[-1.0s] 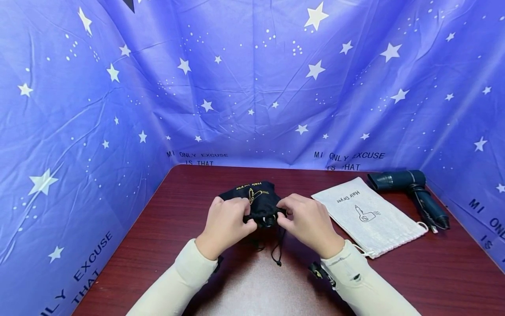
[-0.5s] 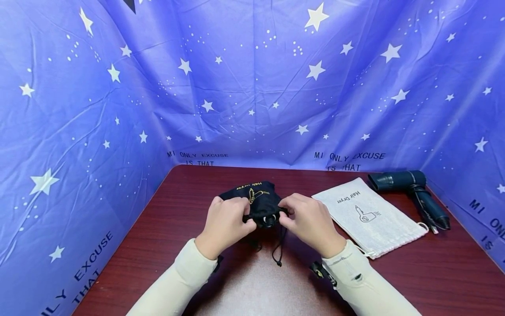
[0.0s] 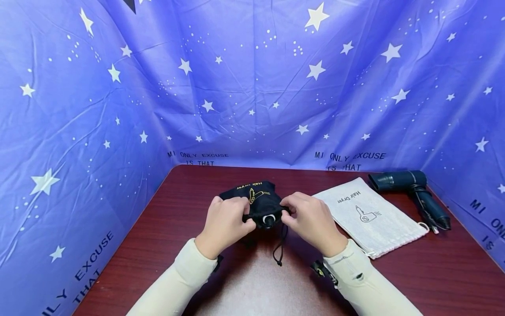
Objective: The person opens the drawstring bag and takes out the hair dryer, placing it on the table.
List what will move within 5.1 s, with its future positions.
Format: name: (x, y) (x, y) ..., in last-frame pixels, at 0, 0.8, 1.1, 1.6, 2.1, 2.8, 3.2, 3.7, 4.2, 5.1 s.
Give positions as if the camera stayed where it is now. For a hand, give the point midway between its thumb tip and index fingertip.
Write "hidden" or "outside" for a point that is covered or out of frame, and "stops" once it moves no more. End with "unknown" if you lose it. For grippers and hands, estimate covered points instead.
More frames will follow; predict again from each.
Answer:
left hand: (253, 218) (250, 217) (250, 217) (249, 217) (247, 216) (246, 216) (246, 215) (246, 215) (244, 212) (242, 223)
right hand: (290, 210) (293, 208) (294, 208) (296, 207) (298, 206) (300, 205) (301, 205) (299, 209) (298, 215) (299, 225)

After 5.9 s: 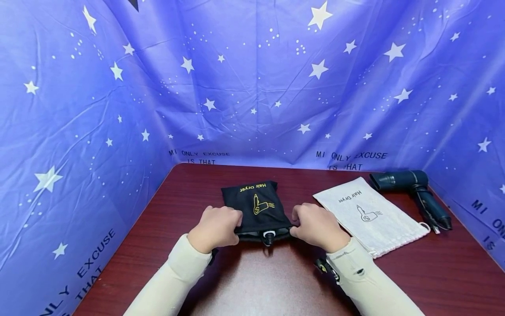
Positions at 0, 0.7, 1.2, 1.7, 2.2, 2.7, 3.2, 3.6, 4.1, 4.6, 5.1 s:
white hair dryer with black cord: (268, 235) (268, 235) (268, 235) (268, 235) (267, 233) (275, 230) (285, 225) stops
left hand: (239, 235) (237, 241) (240, 243) (240, 242) (239, 231) (243, 211) (236, 199) (233, 198) (231, 199) stops
right hand: (302, 227) (304, 229) (301, 232) (292, 235) (281, 237) (285, 236) (291, 230) (290, 235) (294, 238) (295, 236) (299, 237)

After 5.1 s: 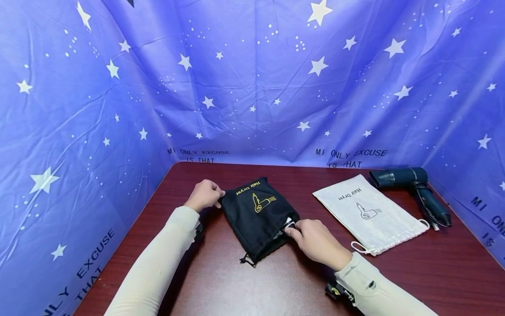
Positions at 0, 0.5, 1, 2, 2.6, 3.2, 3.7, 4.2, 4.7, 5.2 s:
left hand: (229, 197) (228, 196) (227, 196) (239, 194) (238, 192) (234, 190) (232, 189) (229, 190) (226, 191) (225, 190)

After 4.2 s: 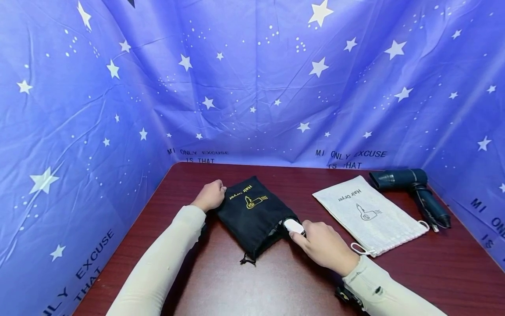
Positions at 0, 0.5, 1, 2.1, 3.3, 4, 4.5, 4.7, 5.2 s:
black drawstring bag: (253, 215) (251, 214) (250, 213) (248, 212) (246, 212) stops
white hair dryer with black cord: (291, 226) (290, 226) (289, 226) (289, 226) (281, 226) (279, 228) stops
right hand: (305, 236) (306, 239) (308, 240) (312, 243) (317, 248) (319, 251) (321, 252) stops

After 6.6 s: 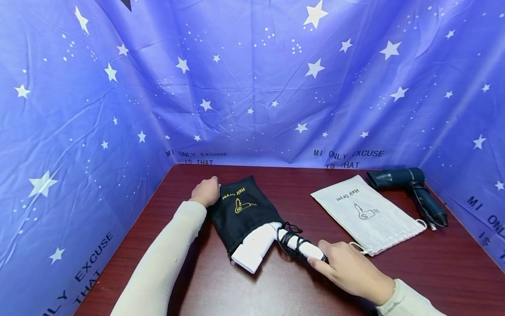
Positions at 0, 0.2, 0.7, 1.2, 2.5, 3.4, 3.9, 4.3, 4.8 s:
white hair dryer with black cord: (277, 236) (276, 237) (277, 239) (279, 241) (288, 231) (291, 209) (293, 199) (297, 193) (298, 185)
left hand: (224, 186) (225, 186) (223, 186) (219, 186) (214, 185) (220, 192) (223, 201) stops
right hand: (322, 261) (320, 262) (322, 264) (327, 267) (336, 258) (334, 239) (333, 229) (334, 221) (328, 209)

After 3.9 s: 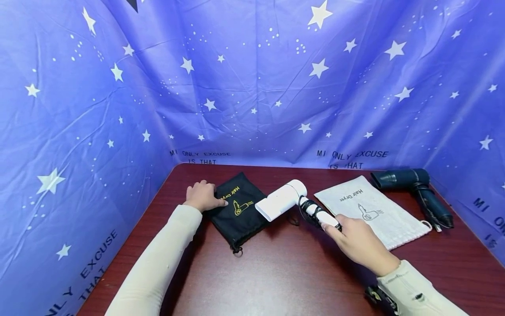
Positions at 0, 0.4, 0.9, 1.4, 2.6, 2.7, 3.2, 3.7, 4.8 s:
black drawstring bag: (238, 210) (238, 210) (238, 210) (238, 210) (238, 210) (238, 210) (238, 210) (240, 210) (255, 214)
white hair dryer with black cord: (297, 198) (300, 193) (301, 185) (303, 181) (298, 177) stops
left hand: (226, 201) (227, 200) (228, 200) (228, 199) (228, 200) (228, 200) (229, 200) (228, 207) (243, 211)
right hand: (337, 230) (338, 221) (331, 209) (329, 204) (317, 201) (317, 201) (298, 202) (265, 220) (283, 230)

